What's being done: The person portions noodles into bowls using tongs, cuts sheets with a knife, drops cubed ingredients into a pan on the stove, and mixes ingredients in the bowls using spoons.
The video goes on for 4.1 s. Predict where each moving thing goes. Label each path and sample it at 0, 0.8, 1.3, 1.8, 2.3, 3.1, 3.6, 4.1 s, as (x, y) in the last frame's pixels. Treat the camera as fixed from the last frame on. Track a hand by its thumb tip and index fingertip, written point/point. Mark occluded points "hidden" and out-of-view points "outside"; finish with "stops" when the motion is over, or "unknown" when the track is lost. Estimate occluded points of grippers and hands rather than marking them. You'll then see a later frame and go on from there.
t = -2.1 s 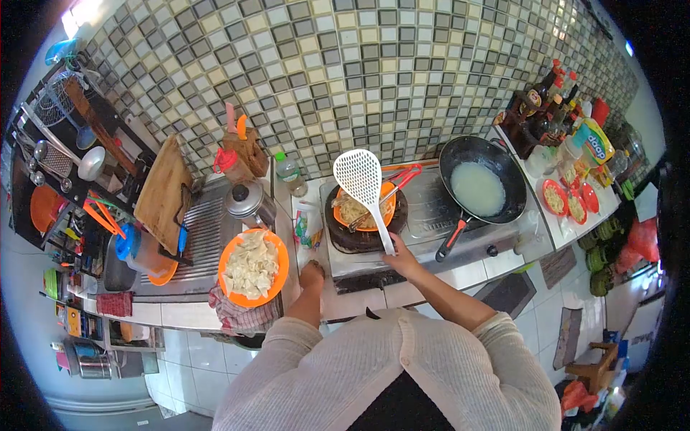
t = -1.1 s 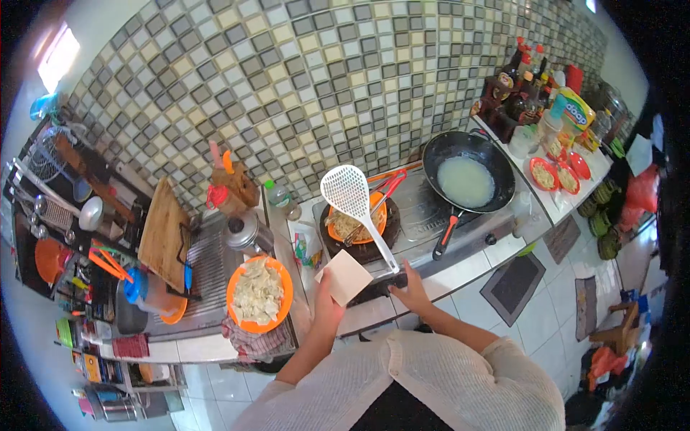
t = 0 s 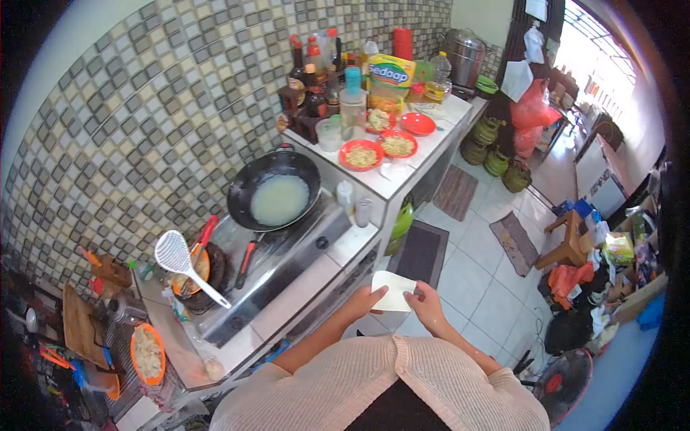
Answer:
stack of pale wonton sheets: (394, 291) (379, 176) (360, 199) (418, 227) (476, 267) (475, 218) (465, 160) (451, 115)
left hand: (385, 288)/(389, 288) (377, 171)/(369, 176) (359, 199)/(357, 211) (422, 231)/(416, 239) (483, 271)/(474, 275) (477, 220)/(468, 223) (462, 158)/(455, 159) (451, 117)/(447, 117)
right hand: (402, 294)/(401, 288) (390, 183)/(388, 178) (368, 194)/(361, 190) (421, 220)/(421, 222) (478, 260)/(477, 266) (474, 212)/(467, 215) (467, 156)/(462, 152) (449, 116)/(447, 117)

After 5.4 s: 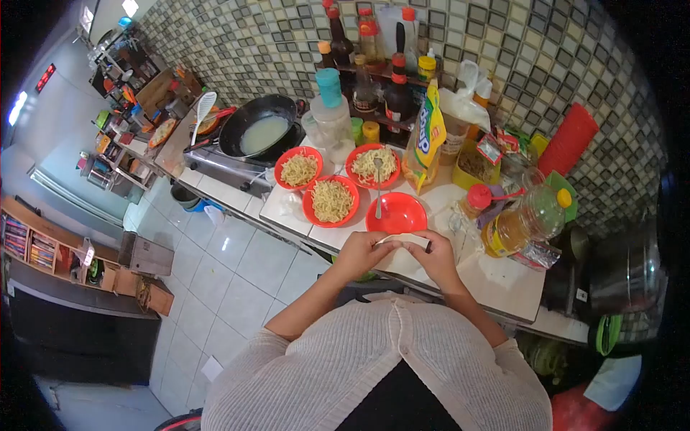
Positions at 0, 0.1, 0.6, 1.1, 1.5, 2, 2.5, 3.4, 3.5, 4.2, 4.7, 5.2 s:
stack of pale wonton sheets: (402, 240) (390, 242) (311, 263) (271, 226) (260, 196) (265, 206) (265, 212) (267, 209) (266, 207) (268, 206) (266, 207) (266, 211)
small blue-handled knife: hidden hidden hidden (415, 257) (424, 290) (286, 227) (294, 212) (275, 208) (277, 205) (292, 206) (278, 204) (270, 209)
left hand: (394, 245)/(392, 242) (389, 243)/(388, 239) (304, 249)/(308, 250) (259, 212)/(265, 215) (264, 203)/(255, 178) (261, 208)/(253, 189) (257, 217)/(260, 217) (262, 208)/(262, 220) (259, 205)/(259, 216) (258, 204)/(260, 212) (260, 206)/(262, 219) (260, 211)/(259, 224)
right hand: (406, 244)/(408, 237) (397, 246)/(400, 242) (355, 266)/(355, 252) (406, 261)/(426, 240) (406, 304)/(421, 297) (279, 240)/(287, 230) (284, 223)/(293, 213) (272, 220)/(276, 205) (274, 219)/(277, 203) (288, 219)/(294, 212) (273, 218)/(275, 200) (267, 222)/(267, 204)

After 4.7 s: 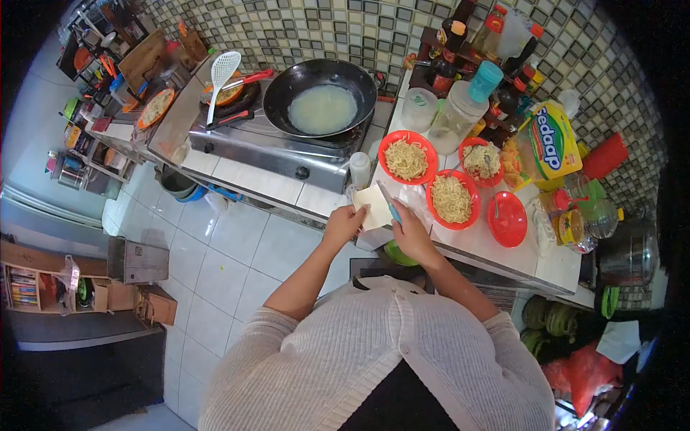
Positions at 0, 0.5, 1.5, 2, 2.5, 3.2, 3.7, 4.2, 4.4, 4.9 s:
stack of pale wonton sheets: (373, 206) (370, 210) (373, 208) (374, 208) (376, 210) (367, 206) (388, 205) (386, 219) (391, 219) (392, 229)
small blue-handled knife: (389, 203) (379, 208) (374, 205) (384, 224) (407, 231) (415, 189) (422, 178) (406, 190) (413, 193) (437, 194)
left hand: (367, 206)/(364, 221) (364, 211)/(356, 227) (365, 200)/(361, 204) (365, 200)/(361, 203) (370, 208)/(366, 209) (347, 182)/(353, 181) (369, 185)/(384, 186) (370, 199)/(389, 197) (385, 207)/(396, 201) (392, 213)/(398, 219)
right hand: (395, 221)/(396, 199) (387, 227)/(385, 204) (386, 237)/(381, 211) (400, 260)/(393, 236) (417, 250)/(412, 240) (392, 202)/(408, 196) (391, 211)/(406, 195) (384, 223)/(403, 204) (388, 223)/(409, 208) (405, 223)/(422, 213)

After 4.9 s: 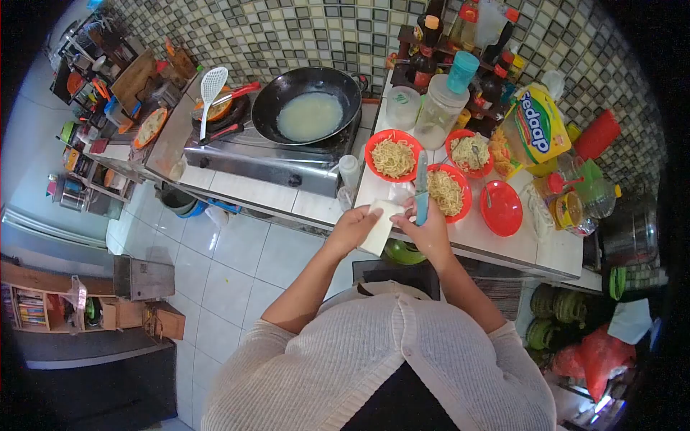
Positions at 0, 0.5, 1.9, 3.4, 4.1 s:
stack of pale wonton sheets: (381, 226) (377, 219) (370, 191) (358, 195) (351, 194)
small blue-handled knife: (422, 189) (407, 192) (366, 195) (371, 188) (374, 177)
left hand: (379, 211)/(387, 216) (368, 221)/(368, 221) (361, 196)/(349, 197) (355, 196)/(357, 191) (346, 192)/(350, 191)
right hand: (392, 220)/(408, 208) (392, 220)/(401, 214) (379, 222)/(373, 202) (373, 196)/(375, 181) (376, 187)/(377, 177)

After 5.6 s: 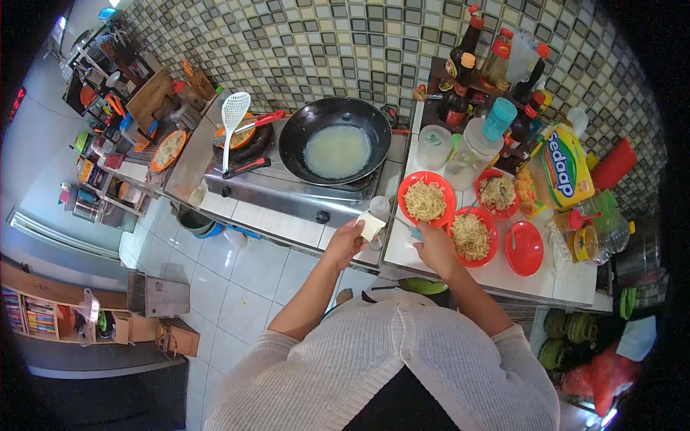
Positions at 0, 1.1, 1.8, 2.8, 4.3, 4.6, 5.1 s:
stack of pale wonton sheets: (371, 225) (396, 237) (402, 241) (401, 244) (402, 243) stops
small blue-handled knife: (411, 230) (415, 218) (412, 235) (416, 254) (406, 250) stops
left hand: (363, 221)/(370, 221) (395, 241)/(394, 237) (400, 244)/(396, 232) (392, 256)/(397, 231) (398, 257)/(396, 233) (393, 263)/(400, 246) (390, 254)/(406, 239)
right hand: (416, 246)/(424, 233) (405, 243)/(413, 230) (414, 240)/(422, 228) (416, 274)/(421, 253) (406, 269)/(411, 255) stops

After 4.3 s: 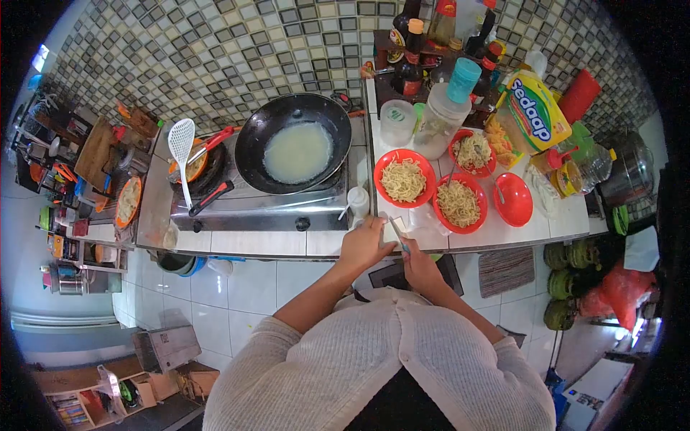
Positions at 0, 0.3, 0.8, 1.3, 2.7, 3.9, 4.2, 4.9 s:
small blue-handled knife: (399, 236) (397, 232) (400, 233) (400, 232) (451, 241) (483, 246) (458, 247) (417, 233)
left hand: (393, 245)/(384, 222) (389, 253)/(392, 234) (384, 244)/(396, 226) (383, 246)/(396, 228) (393, 233)/(381, 228) (404, 234)/(392, 226) stops
right hand: (405, 255)/(405, 239) (404, 257)/(405, 242) (406, 258)/(405, 240) (405, 257)/(406, 242) (458, 259)/(457, 240) (491, 258)/(485, 242) (471, 261)/(461, 244) (430, 250)/(422, 230)

